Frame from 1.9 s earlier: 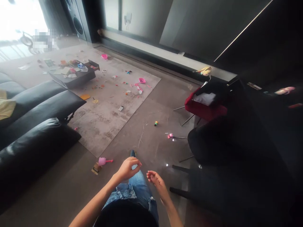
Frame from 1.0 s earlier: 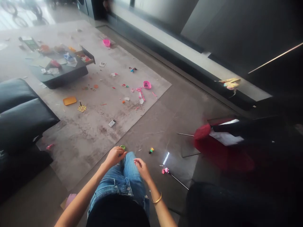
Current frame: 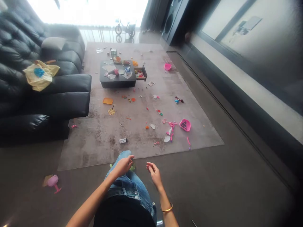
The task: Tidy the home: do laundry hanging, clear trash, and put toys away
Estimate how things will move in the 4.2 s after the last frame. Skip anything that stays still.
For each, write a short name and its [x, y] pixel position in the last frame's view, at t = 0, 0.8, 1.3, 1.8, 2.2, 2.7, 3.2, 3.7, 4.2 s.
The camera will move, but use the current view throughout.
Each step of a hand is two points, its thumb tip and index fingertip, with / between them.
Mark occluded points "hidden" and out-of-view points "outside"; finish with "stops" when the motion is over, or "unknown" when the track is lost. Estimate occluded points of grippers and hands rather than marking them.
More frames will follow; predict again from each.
left hand: [131, 164]/[134, 158] [139, 103]/[140, 101] [151, 79]/[151, 77] [145, 68]/[145, 69] [151, 62]/[150, 62] [141, 67]/[139, 68] [124, 78]/[123, 79] [114, 75]/[115, 76] [108, 81]/[108, 83]
right hand: [148, 166]/[146, 165] [156, 110]/[156, 114] [155, 78]/[154, 80] [154, 68]/[153, 70] [153, 61]/[152, 63] [140, 63]/[139, 65] [129, 71]/[128, 73] [115, 70]/[115, 72] [97, 72]/[98, 75]

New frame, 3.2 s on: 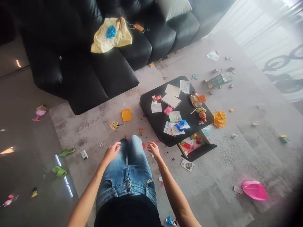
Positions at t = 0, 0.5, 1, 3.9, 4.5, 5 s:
small black-and-white wrapper: hidden hidden hidden [51, 68] [43, 67] [20, 65]
left hand: [119, 147]/[121, 144] [124, 125]/[127, 124] [105, 123]/[107, 122] [46, 76]/[51, 78] [38, 71]/[40, 73] [14, 60]/[29, 66]
right hand: [149, 144]/[148, 143] [143, 116]/[143, 117] [117, 96]/[118, 98] [49, 68]/[54, 69] [43, 67]/[46, 69] [14, 61]/[24, 70]

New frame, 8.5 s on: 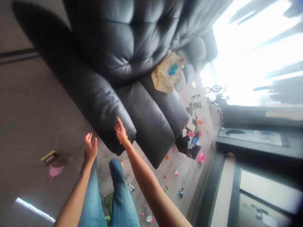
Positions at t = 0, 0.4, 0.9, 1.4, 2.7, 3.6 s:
left hand: [96, 137]/[92, 133] [161, 179]/[160, 171] [180, 186]/[177, 177] [201, 165]/[199, 160] [226, 127]/[223, 122] [217, 92]/[213, 89]
right hand: [116, 126]/[117, 118] [158, 174]/[158, 174] [184, 206]/[184, 205] [212, 177]/[212, 176] [225, 124]/[222, 123] [225, 99]/[221, 100]

